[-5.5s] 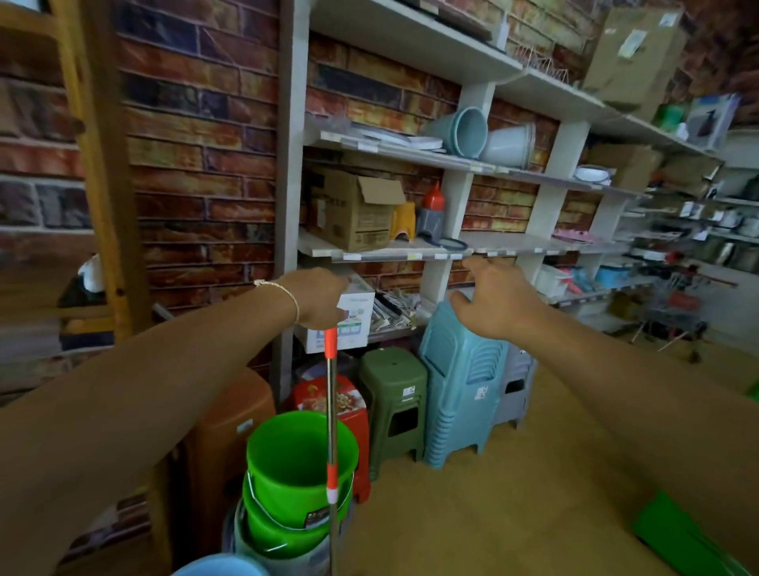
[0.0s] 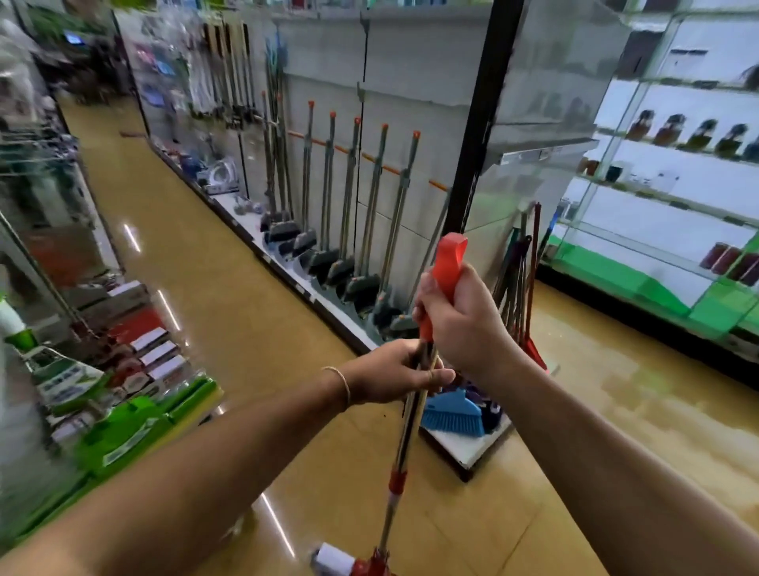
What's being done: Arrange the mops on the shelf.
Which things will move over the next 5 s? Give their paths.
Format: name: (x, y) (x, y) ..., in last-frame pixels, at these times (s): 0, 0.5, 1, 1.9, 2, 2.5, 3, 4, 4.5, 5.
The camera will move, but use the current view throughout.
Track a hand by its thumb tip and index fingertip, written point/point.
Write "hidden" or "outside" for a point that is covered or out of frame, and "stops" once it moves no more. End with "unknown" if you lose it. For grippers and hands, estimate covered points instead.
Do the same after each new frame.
steel mop with red handle: (404, 451) (366, 307) (333, 243) (295, 183) (287, 180) (233, 154) (193, 154) (166, 129) (135, 120) (91, 97)
left hand: (452, 381)/(447, 380) (402, 274)/(395, 276) (364, 213)/(358, 225) (301, 164)/(295, 170) (291, 160)/(286, 167) (238, 139)/(235, 147) (188, 135)/(186, 148) (130, 110)/(132, 113) (94, 90)/(94, 93) (47, 54)/(41, 59)
right hand: (421, 276)/(419, 283) (372, 191)/(370, 195) (339, 151)/(338, 155) (275, 118)/(274, 120) (263, 116)/(263, 118) (208, 93)/(208, 95) (155, 92)/(154, 95) (102, 46)/(109, 50) (66, 29)/(69, 33) outside/(22, 5)

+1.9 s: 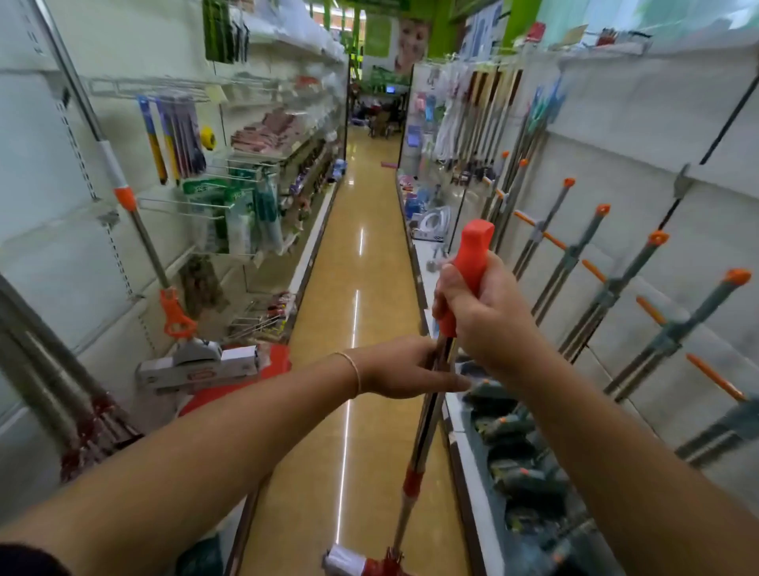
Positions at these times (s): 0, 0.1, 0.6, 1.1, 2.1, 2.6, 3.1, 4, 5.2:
steel mop with red handle: (420, 451) (410, 418) (362, 282) (322, 252) (306, 207) (273, 189) (236, 152) (175, 82) (134, 82)
left hand: (470, 379)/(451, 382) (454, 350)/(438, 355) (392, 248)/(384, 259) (338, 217)/(330, 233) (282, 172)/(281, 177) (246, 143)/(246, 147) (208, 96)/(201, 102) (161, 14)/(157, 18) (116, 6)/(102, 33)
right hand: (438, 271)/(437, 271) (417, 252)/(418, 253) (364, 169)/(363, 173) (306, 155)/(306, 158) (257, 85)/(266, 91) (217, 61)/(222, 67) (180, 14)/(183, 31) outside outside

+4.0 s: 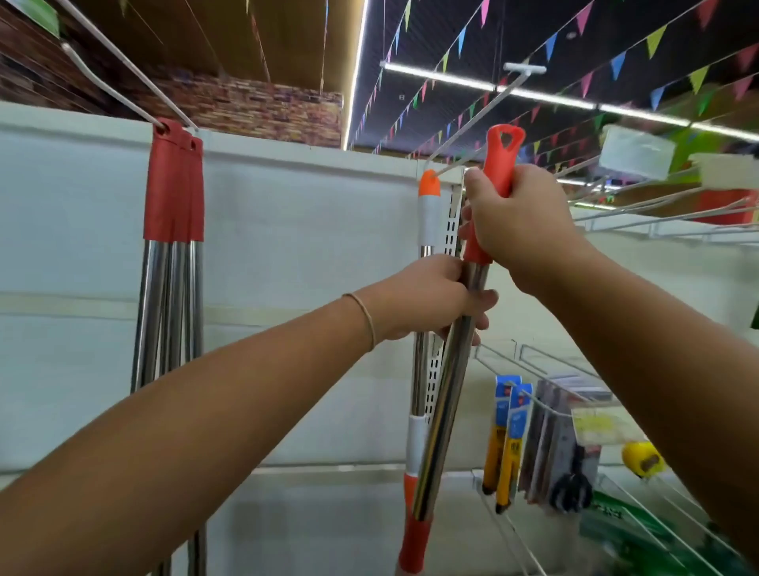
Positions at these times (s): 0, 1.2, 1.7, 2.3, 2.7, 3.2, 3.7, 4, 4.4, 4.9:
steel mop with red handle: (447, 398) (437, 372) (424, 367) (416, 382) (419, 369) (409, 459) (399, 525) (397, 543) (390, 573) outside
steel mop with orange and white fittings: (417, 428) (417, 428) (417, 428) (417, 428) (417, 428) (423, 463) (421, 515) (418, 534) (416, 565) (419, 565)
left hand: (490, 294)/(484, 298) (466, 282)/(437, 311) (447, 272)/(431, 300) (437, 271)/(424, 304) (429, 383)/(418, 383) (418, 502)/(407, 488) outside outside outside outside
right hand: (468, 165)/(467, 192) (443, 193)/(445, 208) (430, 197)/(437, 209) (424, 201)/(435, 212) (424, 294)/(428, 311) (423, 426)/(429, 420) outside/(417, 566) outside outside outside

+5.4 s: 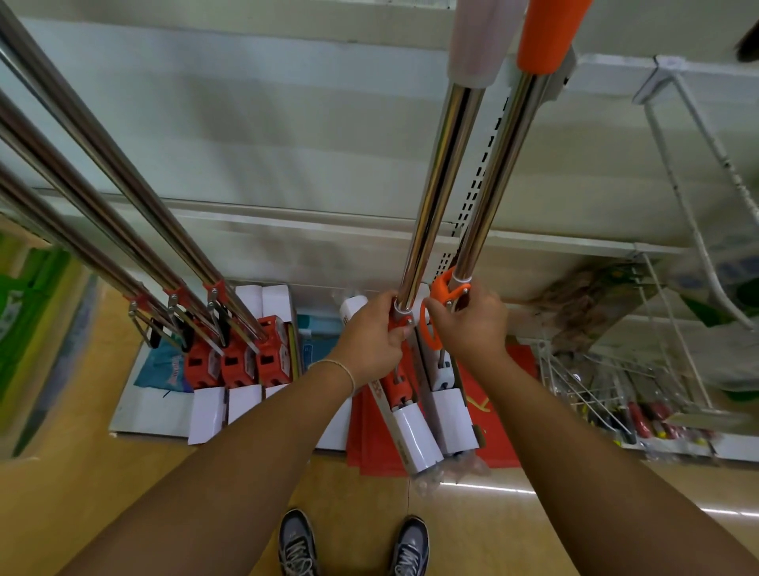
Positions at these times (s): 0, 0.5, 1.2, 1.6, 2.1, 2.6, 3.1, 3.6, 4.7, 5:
steel mop with red handle: (425, 232) (416, 239) (422, 236) (436, 239) (458, 230) (451, 216) (481, 177) (484, 130) (481, 130) (454, 128)
steel mop with orange and white fittings: (484, 214) (462, 221) (440, 264) (460, 123) stops
left hand: (410, 325)/(413, 300) (391, 341)/(396, 324) (381, 351)/(387, 327) (402, 349)/(402, 328) (437, 339)/(427, 322) (442, 314)/(431, 300) (469, 215)/(462, 215) (475, 168)/(467, 168) (388, 250)/(389, 230) (302, 271)/(316, 238)
right hand: (423, 296)/(445, 294) (425, 293)/(438, 270) (436, 257)/(440, 236) (435, 327)/(441, 301) (408, 350)/(404, 334) (402, 348)/(409, 332) (403, 311)/(413, 316) (411, 285)/(435, 284) (434, 303)/(441, 301) (368, 297)/(375, 294)

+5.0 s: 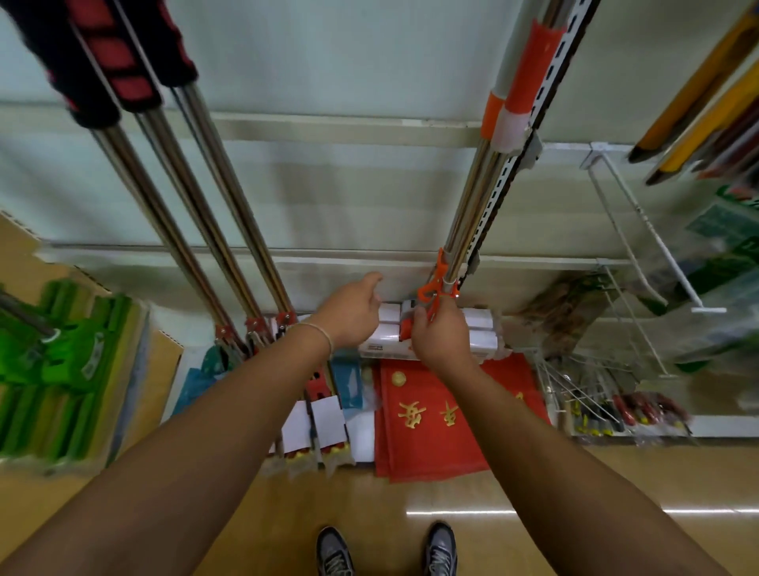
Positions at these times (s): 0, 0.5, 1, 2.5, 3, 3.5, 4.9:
steel mop with red handle: (485, 202) (285, 259) stops
sponge mop with black and red foam grip: (154, 214) (154, 214) (168, 211) (192, 229) (204, 236) (153, 232) (141, 234)
sponge mop with black and red foam grip: (196, 208) (196, 208) (196, 208) (226, 217) (226, 225) (169, 218) (147, 215)
sponge mop with black and red foam grip: (234, 196) (234, 196) (239, 187) (268, 212) (259, 220) (234, 203) (211, 186)
left hand: (379, 292)/(381, 269) (279, 262)/(277, 239) (199, 303)/(197, 304) (245, 309)/(251, 306) (239, 308)/(241, 301) (183, 318)/(186, 307) (171, 330)/(171, 318)
right hand: (420, 308)/(422, 307) (321, 258)/(345, 237) (264, 295)/(285, 273) (278, 340)/(286, 324) (269, 340)/(278, 323) (247, 326)/(256, 314) (260, 288)/(263, 288)

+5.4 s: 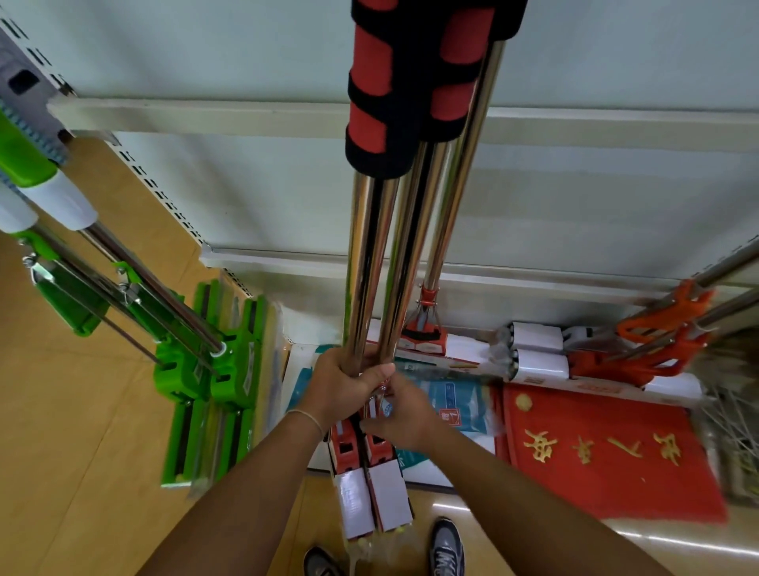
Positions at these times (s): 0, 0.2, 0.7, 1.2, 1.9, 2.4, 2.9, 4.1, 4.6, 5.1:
sponge mop with black and red foam grip: (365, 255) (363, 257) (361, 254) (363, 265) (365, 271) (383, 262) (411, 255) (468, 222) (493, 222) (490, 227)
sponge mop with black and red foam grip: (408, 243) (414, 242) (427, 237) (445, 222) (443, 219) (467, 215) stops
left hand: (390, 365)/(394, 352) (393, 364)/(394, 352) (381, 351)/(380, 376) (375, 365)/(354, 394) (371, 375)/(352, 403) (395, 367)/(383, 394) (426, 354)/(421, 370) (473, 287)/(451, 286) (482, 285)/(460, 282) (490, 293)/(464, 291)
right hand: (363, 423)/(369, 387) (359, 395)/(367, 384) (377, 383)/(384, 372) (405, 354)/(414, 325) (417, 340)/(429, 324) (343, 462)/(354, 426) (382, 410)/(385, 405) unknown

